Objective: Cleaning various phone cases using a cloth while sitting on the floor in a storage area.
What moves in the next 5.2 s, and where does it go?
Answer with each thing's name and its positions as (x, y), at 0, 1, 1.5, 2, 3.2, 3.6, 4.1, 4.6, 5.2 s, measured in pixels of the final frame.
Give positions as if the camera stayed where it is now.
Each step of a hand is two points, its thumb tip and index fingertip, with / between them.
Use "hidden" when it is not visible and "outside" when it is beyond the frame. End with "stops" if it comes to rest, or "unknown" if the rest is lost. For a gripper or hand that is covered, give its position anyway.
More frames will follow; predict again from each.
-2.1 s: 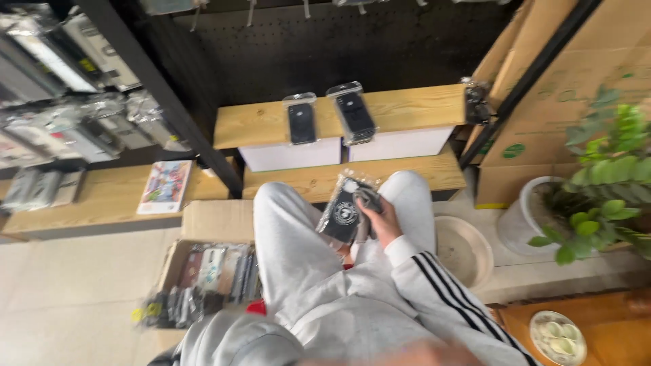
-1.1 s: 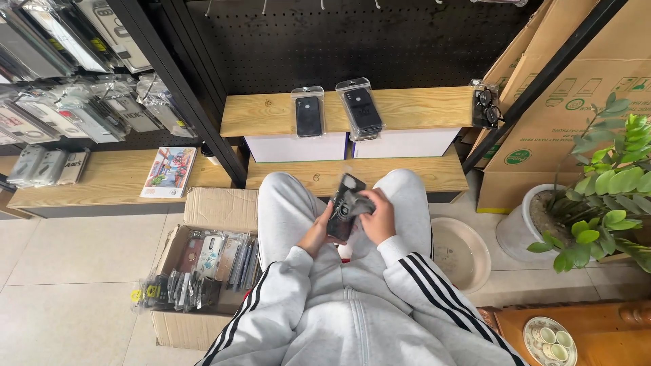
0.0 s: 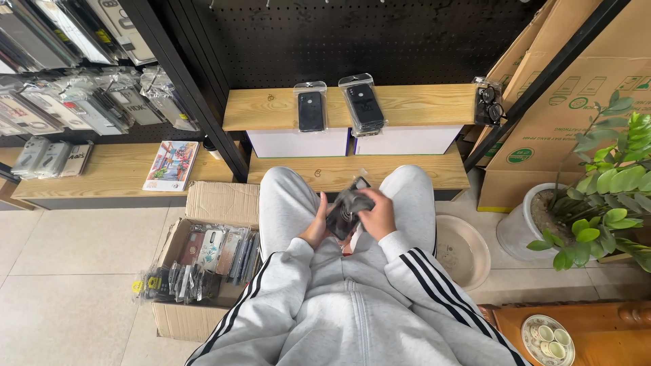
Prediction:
bagged black phone case with round white logo: (348, 208) (349, 199) (337, 192) (330, 190) (351, 210) (353, 204) (355, 210) (346, 199) (351, 202)
gray cleaning cloth: (352, 205) (344, 215) (347, 216) (348, 214) (358, 201) (348, 216) (378, 191) stops
left hand: (326, 190)/(350, 201) (326, 189)/(338, 196) (327, 190)/(330, 189) (318, 186)/(329, 190) (338, 192)/(339, 196) (338, 192)/(338, 196) (349, 208)/(354, 202) (340, 193)/(345, 191) (343, 197)/(345, 198)
right hand: (360, 209)/(353, 195) (349, 217)/(341, 207) (352, 220)/(342, 209) (351, 216)/(342, 206) (364, 208)/(358, 194) (353, 221)/(343, 210) (377, 194)/(377, 183) stops

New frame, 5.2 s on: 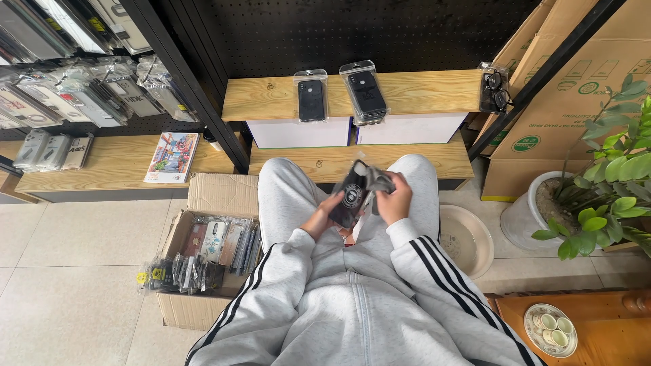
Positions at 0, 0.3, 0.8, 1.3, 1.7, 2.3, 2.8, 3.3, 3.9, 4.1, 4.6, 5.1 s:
bagged black phone case with round white logo: (352, 195) (350, 202) (349, 203) (351, 195) (349, 177) (348, 181) (349, 184) (353, 190) (354, 197) (358, 196) (346, 181) (344, 178)
gray cleaning cloth: (379, 185) (359, 193) (356, 196) (376, 183) (358, 197) (359, 198) (386, 181) (358, 195) (356, 193) (385, 179) (366, 190) (356, 200)
left hand: (343, 190)/(346, 192) (337, 186)/(356, 201) (333, 185)/(349, 194) (347, 198)/(346, 188) (334, 188)/(337, 184) (324, 180)/(331, 182) (347, 195)/(341, 204) (348, 207)/(351, 198) (348, 212)/(351, 201) (350, 210)/(353, 198) (342, 194)/(339, 199) (340, 193)/(338, 196)
right hand: (375, 188)/(376, 176) (364, 195)/(359, 183) (361, 201)/(355, 188) (374, 188)/(374, 175) (363, 206)/(353, 191) (366, 200)/(357, 186) (383, 186)/(385, 174) (364, 199)/(355, 184) (363, 200)/(355, 185) (384, 189)/(384, 173) (369, 194)/(364, 181) (361, 203)/(353, 192)

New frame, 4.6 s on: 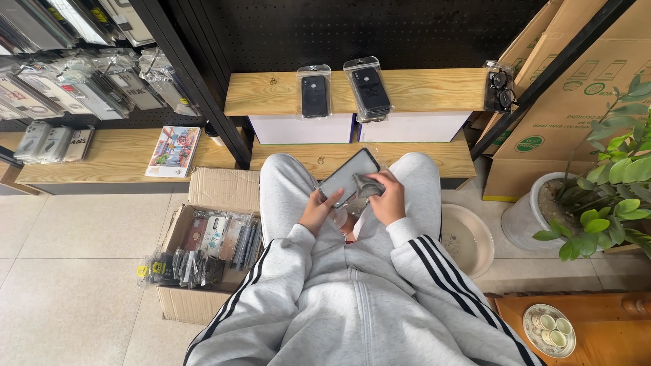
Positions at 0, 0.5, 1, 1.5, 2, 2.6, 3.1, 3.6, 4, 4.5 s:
bagged black phone case with round white logo: (349, 178) (347, 175) (353, 185) (354, 187) (356, 190) (358, 192) (350, 177) (348, 178) (355, 189) (355, 187)
gray cleaning cloth: (368, 187) (358, 197) (363, 195) (374, 186) (383, 180) (387, 178) (376, 183) (386, 177) (363, 189) (362, 191)
left hand: (344, 191)/(342, 196) (342, 190)/(340, 193) (349, 196)/(350, 195) (352, 203)/(354, 193) (349, 204)/(352, 190) (350, 206)/(352, 192) (341, 192)/(341, 189) (338, 192)/(339, 190) (349, 206)/(351, 196) (347, 200)/(351, 185)
right hand: (371, 191)/(367, 178) (363, 200)/(355, 189) (371, 197)/(361, 183) (375, 191)/(369, 177) (381, 185)/(378, 173) (384, 184)/(383, 171) (376, 189)/(373, 175) (386, 184)/(386, 171) (367, 192)/(361, 179) (368, 196)/(361, 181)

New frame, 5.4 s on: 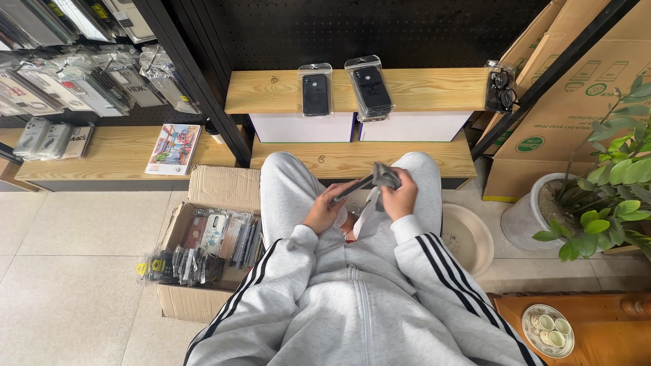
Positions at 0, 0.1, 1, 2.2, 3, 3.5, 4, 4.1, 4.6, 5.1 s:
gray cleaning cloth: (384, 177) (392, 175) (392, 176) (377, 183) (364, 190) (382, 180) (385, 177) (377, 182) (390, 175) (359, 192)
left hand: (347, 198)/(357, 182) (348, 198)/(357, 182) (346, 189)/(346, 188) (332, 179)/(347, 178) (344, 188)/(340, 172) (352, 193)/(351, 176) (352, 207)/(356, 183) (350, 206)/(354, 183) (347, 201)/(349, 180) (331, 180)/(338, 172)
right hand: (382, 184)/(384, 171) (389, 181)/(392, 170) (387, 182)/(389, 171) (373, 184)/(373, 174) (366, 191)/(361, 180) (378, 184)/(378, 171) (383, 184)/(383, 168) (376, 186)/(375, 171) (385, 177)/(389, 168) (360, 196)/(355, 183)

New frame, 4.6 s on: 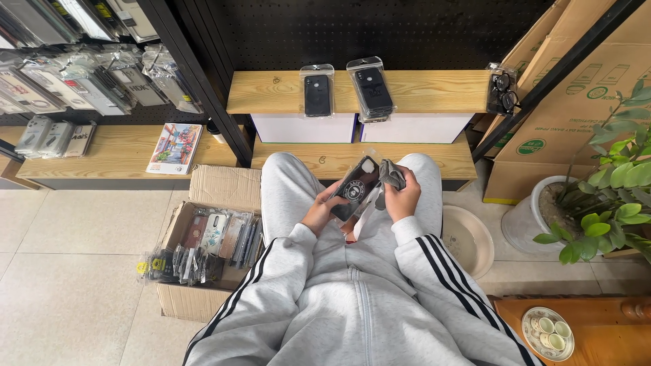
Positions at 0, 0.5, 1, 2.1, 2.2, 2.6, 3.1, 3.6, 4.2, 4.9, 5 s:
bagged black phone case with round white logo: (354, 189) (347, 180) (346, 180) (353, 187) (353, 189) (353, 189) (351, 184) (347, 183) (330, 139) (323, 83) (327, 82)
gray cleaning cloth: (391, 176) (360, 193) (358, 196) (357, 196) (368, 188) (362, 193) (347, 210) (371, 186) (377, 179) (372, 160) (372, 162)
left hand: (347, 202)/(350, 180) (332, 180)/(338, 172) (326, 174)/(341, 177) (339, 182)/(353, 187) (341, 182)/(356, 187) (342, 180)/(355, 190) (327, 176)/(344, 177) (335, 179)/(340, 171) (331, 148)/(326, 140) (322, 90)/(311, 86) (327, 91)/(315, 80)
right hand: (385, 177)/(390, 168) (360, 196)/(356, 184) (362, 200)/(354, 189) (361, 200)/(354, 188) (371, 193)/(367, 178) (366, 197)/(359, 183) (347, 212)/(339, 206) (373, 190)/(371, 178) (373, 182)/(378, 171) (366, 165)/(366, 154) (367, 167)/(368, 156)

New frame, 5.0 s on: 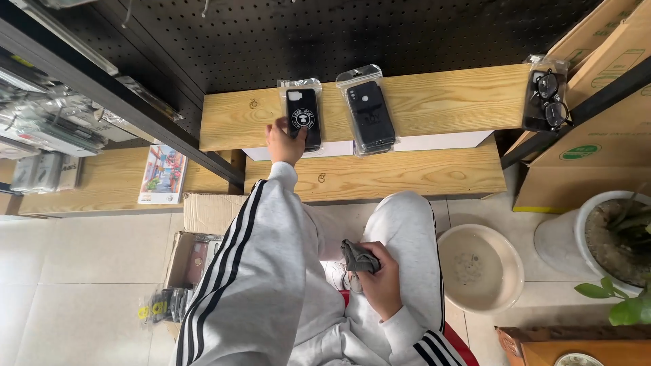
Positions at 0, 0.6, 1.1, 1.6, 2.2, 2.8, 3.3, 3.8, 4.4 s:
bagged black phone case with round white logo: (302, 118) (294, 130) stops
gray cleaning cloth: (359, 257) (358, 267) (356, 272) (357, 277) (361, 293) (358, 296) (350, 302) (337, 319) (342, 312)
bagged plain black phone case: (368, 110) (367, 115) (371, 94) (329, 132) (326, 246) (340, 269) (333, 257) (320, 242) (317, 238)
left hand: (304, 131)/(286, 119) (353, 142)/(349, 147) (346, 119)/(347, 124) (317, 167)/(316, 148) (304, 294)/(299, 261) (315, 308)/(321, 278) (300, 284)/(320, 269) (288, 269)/(310, 261) (289, 265)/(306, 259)
right hand: (353, 265)/(354, 249) (351, 275)/(350, 261) (350, 278)/(348, 264) (353, 284)/(353, 269) (355, 296)/(355, 285) (365, 307)/(353, 289) (361, 308)/(344, 296) (343, 319)/(329, 313) (348, 315)/(335, 306)

